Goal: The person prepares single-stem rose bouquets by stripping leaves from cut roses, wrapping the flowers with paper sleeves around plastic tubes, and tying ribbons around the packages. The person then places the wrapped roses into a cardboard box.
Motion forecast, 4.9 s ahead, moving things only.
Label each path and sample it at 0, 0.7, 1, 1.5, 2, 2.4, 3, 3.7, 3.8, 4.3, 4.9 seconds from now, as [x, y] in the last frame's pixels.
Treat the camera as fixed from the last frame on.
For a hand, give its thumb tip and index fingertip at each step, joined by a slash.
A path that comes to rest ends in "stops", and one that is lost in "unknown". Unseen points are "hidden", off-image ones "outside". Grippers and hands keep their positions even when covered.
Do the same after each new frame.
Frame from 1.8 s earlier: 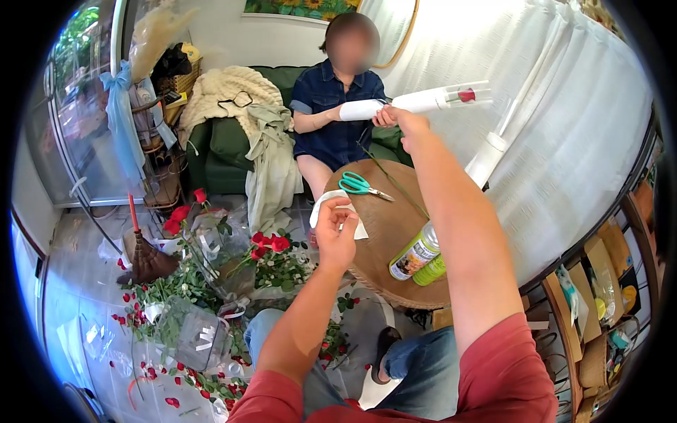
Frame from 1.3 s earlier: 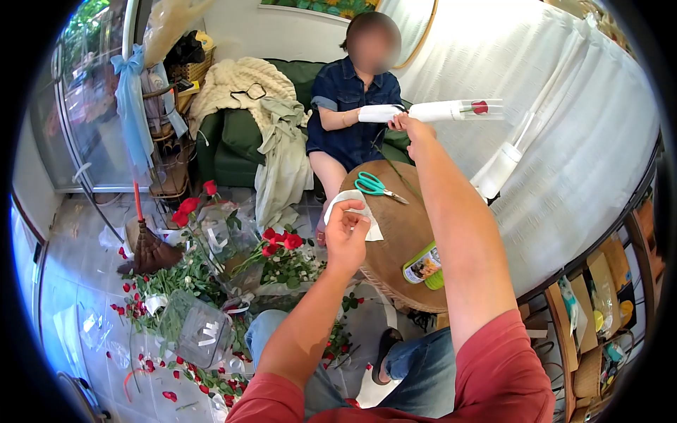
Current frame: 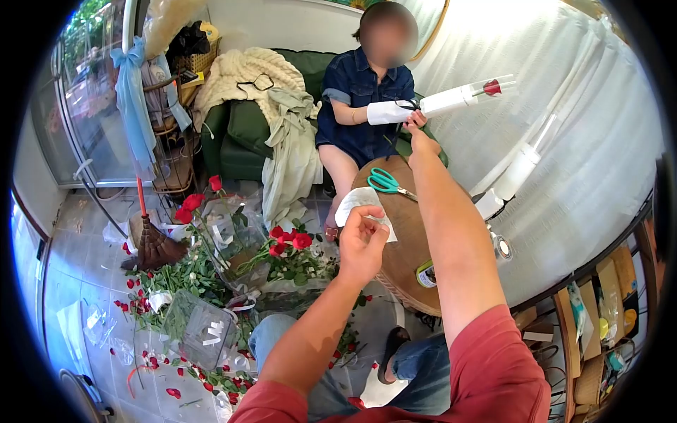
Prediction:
red rose wrapped in white paper sleeve with black ribbon: [436, 104] [439, 108] [448, 116] [442, 111] [449, 92] [465, 232] [473, 295] [468, 326] [467, 325] [471, 341] [470, 339]
left hand: [386, 227]/[380, 212] [378, 231]/[372, 213] [378, 231]/[373, 214] [384, 233]/[379, 217] [376, 220]/[341, 187] [445, 303]/[430, 261] [449, 361]/[444, 317] [456, 367]/[453, 345] [455, 361]/[452, 344] [449, 381]/[448, 359] [436, 384]/[439, 355]
right hand: [409, 129]/[417, 126] [417, 112]/[423, 122] [421, 106]/[434, 127] [439, 100]/[457, 109] [451, 69]/[459, 68] [473, 244]/[473, 197] [483, 314]/[491, 273] [495, 338]/[473, 287] [495, 343]/[476, 289] [510, 360]/[476, 308] [511, 370]/[495, 321]

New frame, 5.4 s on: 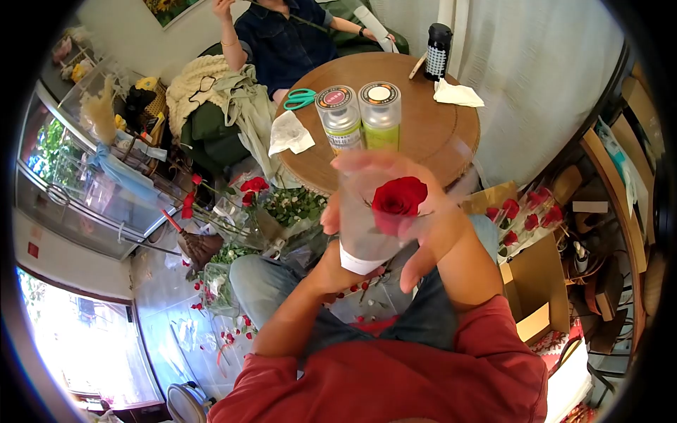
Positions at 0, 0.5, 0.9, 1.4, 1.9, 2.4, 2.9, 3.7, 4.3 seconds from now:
red rose wrapped in white paper sleeve with black ribbon: [372, 235] [374, 181] [398, 156] [413, 140] [436, 139] [492, 171] [494, 140] [527, 142] [400, 238]
left hand: [382, 274]/[381, 236] [373, 278]/[368, 215] [383, 274]/[370, 234] [348, 261]/[356, 245] [341, 270]/[366, 249] [397, 243]/[403, 212] [378, 277]/[383, 266] [437, 277]/[447, 250] [277, 282]/[223, 180]
right hand: [398, 284]/[339, 159] [362, 227]/[349, 169] [387, 198]/[371, 132] [371, 192]/[374, 139] [426, 185]/[398, 106] [500, 239]/[439, 126] [494, 202]/[450, 100] [494, 210]/[476, 90] [374, 293]/[367, 236]

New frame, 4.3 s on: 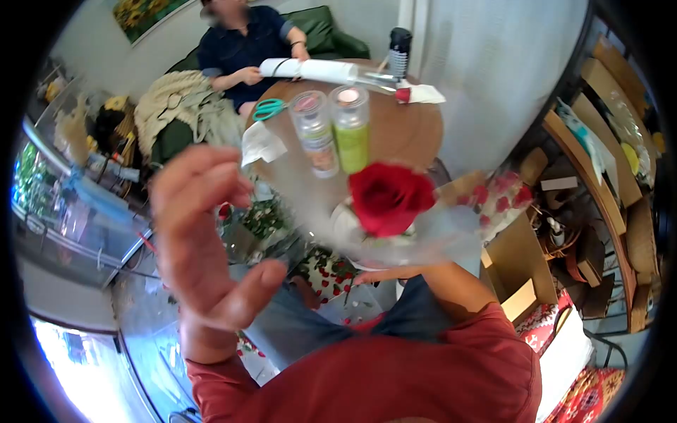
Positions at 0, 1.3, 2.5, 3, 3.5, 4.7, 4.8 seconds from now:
red rose wrapped in white paper sleeve with black ribbon: [379, 227] [367, 306] [578, 188] [571, 224] [554, 228] [521, 220] [521, 220]
left hand: [279, 264]/[224, 170] [347, 396]/[343, 402] unknown
right hand: [361, 283]/[347, 229] [342, 286]/[338, 242] [529, 225]/[562, 210] [502, 281]/[504, 286] [485, 279]/[487, 279] [517, 269]/[521, 271] [522, 266]/[527, 267]

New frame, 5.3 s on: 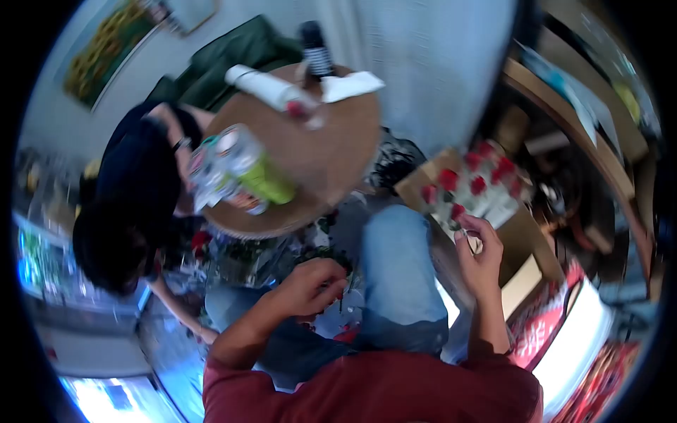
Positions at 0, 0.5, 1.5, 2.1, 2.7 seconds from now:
spray can with white and orange label: [233, 185] [233, 185] [229, 176] [232, 155] [240, 138]
spray can with lime green label: [255, 166] [255, 166] [266, 152] [279, 129] [267, 119]
left hand: [343, 284]/[340, 282] [287, 272]/[279, 272] [258, 193]/[239, 174] [254, 173]/[237, 160] [248, 177]/[237, 164]
right hand: [459, 234]/[465, 218] [283, 148]/[274, 130] [257, 192]/[267, 150] [276, 167]/[291, 132] [425, 234]/[434, 221]

